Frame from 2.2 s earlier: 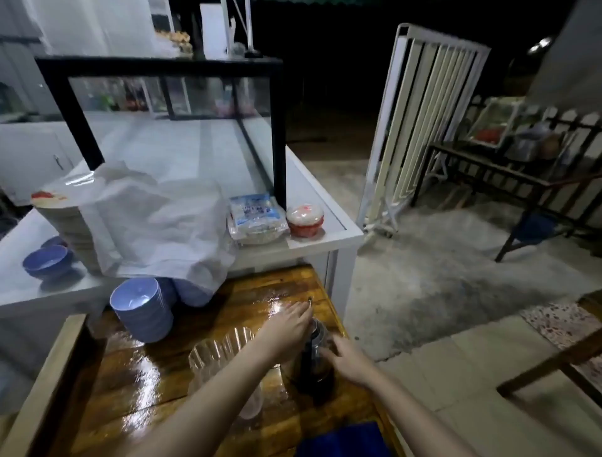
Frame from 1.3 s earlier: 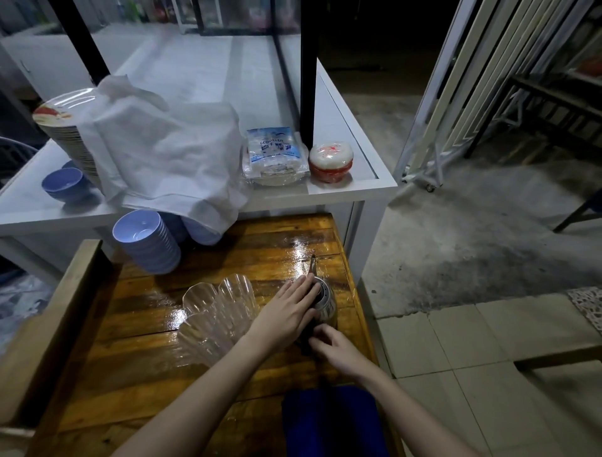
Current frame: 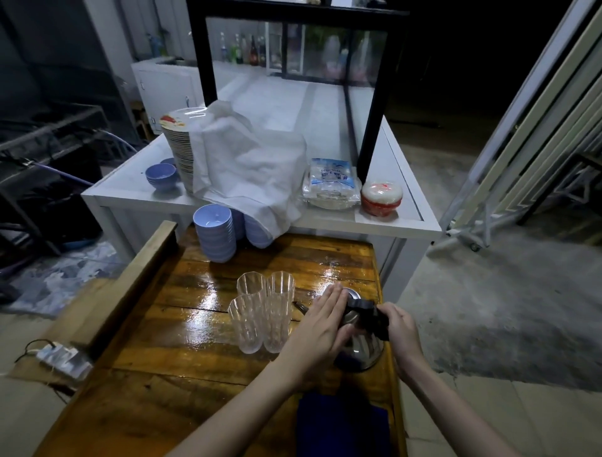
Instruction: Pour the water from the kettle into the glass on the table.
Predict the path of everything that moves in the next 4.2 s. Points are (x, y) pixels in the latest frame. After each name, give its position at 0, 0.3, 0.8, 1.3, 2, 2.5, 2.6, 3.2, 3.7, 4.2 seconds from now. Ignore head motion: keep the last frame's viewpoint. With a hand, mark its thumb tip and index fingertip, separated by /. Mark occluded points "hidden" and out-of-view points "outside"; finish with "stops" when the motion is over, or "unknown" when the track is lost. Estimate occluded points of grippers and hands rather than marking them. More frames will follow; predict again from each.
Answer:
steel kettle with black handle: (354, 332) (354, 323) (351, 311) (350, 306) (351, 305) (355, 305) (355, 304) (353, 299) (355, 302) (351, 309)
left hand: (352, 322)/(346, 286) (345, 312)/(335, 277) (338, 303)/(325, 270) (334, 301)/(320, 268) (334, 301)/(319, 269) (335, 301)/(320, 269) (335, 300)/(319, 269) (332, 298)/(316, 267) (336, 298)/(323, 265) (340, 295)/(332, 262)
right hand: (380, 304)/(369, 317) (370, 286)/(362, 303) (362, 271)/(358, 289) (358, 266)/(352, 283) (355, 263)/(354, 282) (358, 261)/(356, 280) (358, 260)/(355, 279) (353, 254)/(352, 274) (361, 258)/(360, 278) (374, 271)/(363, 281)

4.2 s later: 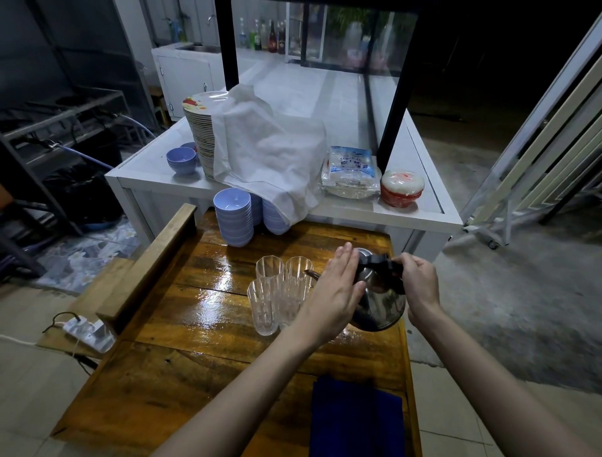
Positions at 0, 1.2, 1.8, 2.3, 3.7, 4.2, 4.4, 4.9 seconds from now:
steel kettle with black handle: (373, 294) (340, 263) (334, 258) (333, 257) (358, 248) (353, 242) (354, 240) (355, 235)
left hand: (363, 280)/(355, 246) (319, 269)/(299, 238) (315, 268)/(294, 238) (316, 267)/(295, 237) (345, 249)/(325, 224) (341, 243)/(317, 221) (344, 241)/(319, 220) (345, 241)/(318, 220)
right hand: (396, 258)/(385, 267) (336, 219)/(335, 238) (327, 215)/(327, 230) (328, 214)/(328, 229) (360, 208)/(358, 228) (348, 202)/(349, 220) (348, 199)/(349, 217) (346, 198)/(347, 211)

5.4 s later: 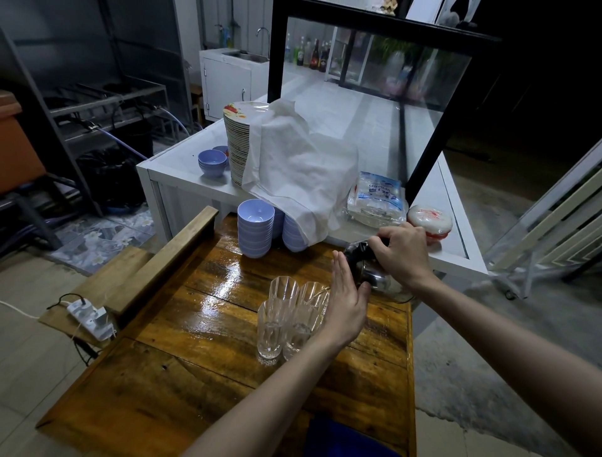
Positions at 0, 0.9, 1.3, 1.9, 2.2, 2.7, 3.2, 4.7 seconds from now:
steel kettle with black handle: (377, 271) (379, 305) (359, 283) (343, 264) (338, 257) (330, 251) (327, 249) (383, 342)
left hand: (368, 280)/(339, 252) (369, 278)/(362, 251) (342, 269)/(327, 240) (329, 275)/(302, 248) (327, 272)/(297, 245) (324, 272)/(288, 247) (318, 271)/(283, 247) (399, 323)/(401, 298)
right hand: (373, 232)/(372, 245) (405, 264)/(398, 286) (368, 235)/(361, 254) (333, 228)/(335, 240) (327, 224)/(333, 239) (314, 222)/(323, 237) (306, 226)/(319, 237) (418, 331)/(409, 327)

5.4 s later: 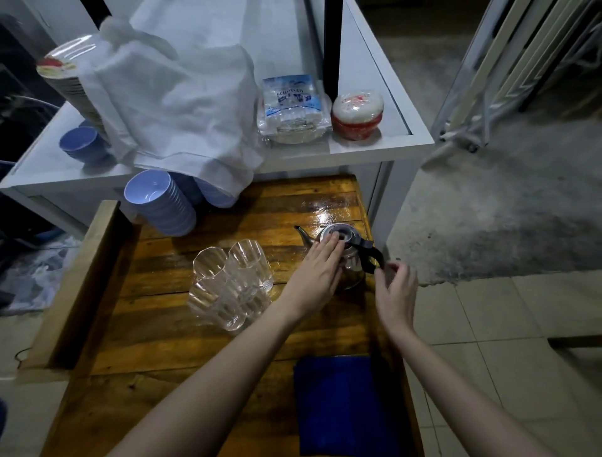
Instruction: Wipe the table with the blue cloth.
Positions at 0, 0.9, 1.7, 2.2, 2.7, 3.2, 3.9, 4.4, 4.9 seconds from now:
folded blue cloth: (346, 407) (291, 411) (172, 442) (69, 402) (108, 301) (87, 400) (126, 326) (133, 299) (106, 375)
left hand: (343, 264)/(344, 237) (108, 416)/(103, 385) (104, 417)/(99, 386) (89, 417)/(88, 387) stops
right hand: (377, 270)/(384, 267) (295, 394)/(316, 350) (215, 456)/(203, 407) (107, 399)/(120, 353) (107, 293)/(131, 263) (120, 391)/(144, 347) (139, 322)/(163, 286) (140, 294)/(167, 262) (138, 379)/(156, 333)

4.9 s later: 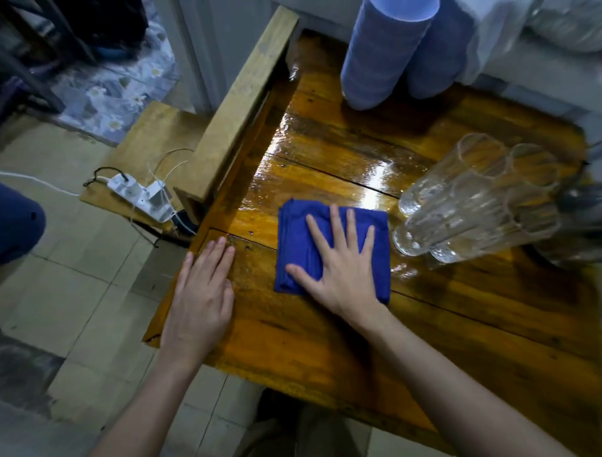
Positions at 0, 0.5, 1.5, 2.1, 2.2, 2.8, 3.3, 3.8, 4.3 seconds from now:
folded blue cloth: (333, 251) (324, 207) (299, 273) (404, 368) (395, 364) (300, 269) (408, 364) (556, 384) (527, 318)
left hand: (227, 279)/(228, 246) (225, 278)/(225, 244) (223, 282)/(229, 247) (222, 280)/(225, 247) (222, 279)/(224, 246) (226, 281)/(229, 247) (259, 293)/(263, 262) (393, 342)/(389, 305) (386, 337)/(387, 301)
right hand: (292, 264)/(314, 218) (282, 210)/(308, 172) (251, 287)/(275, 237) (394, 417)/(363, 351) (381, 412)/(346, 347) (254, 286)/(276, 233) (364, 378)/(385, 318) (512, 379)/(537, 335) (486, 315)/(506, 274)

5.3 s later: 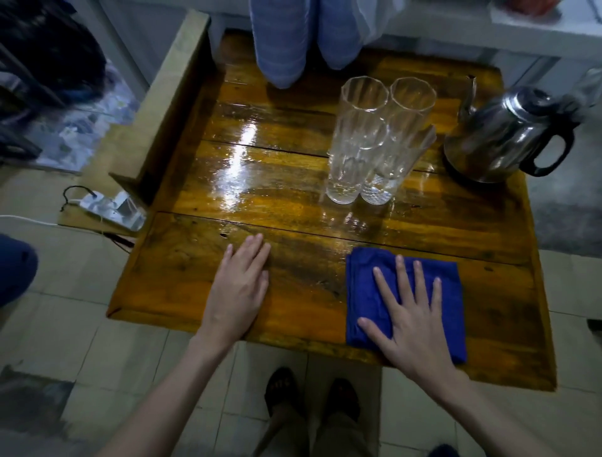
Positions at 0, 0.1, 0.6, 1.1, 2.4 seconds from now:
folded blue cloth: (405, 305) (374, 304) (247, 206) (239, 155) (449, 295)
left hand: (264, 269)/(266, 242) (226, 260)/(224, 232) (177, 246)/(178, 217) (177, 245)/(177, 215) (224, 251)/(220, 222)
right hand: (362, 317)/(380, 270) (321, 320)/(340, 270) (204, 214)/(231, 177) (201, 163)/(224, 133) (413, 307)/(429, 260)

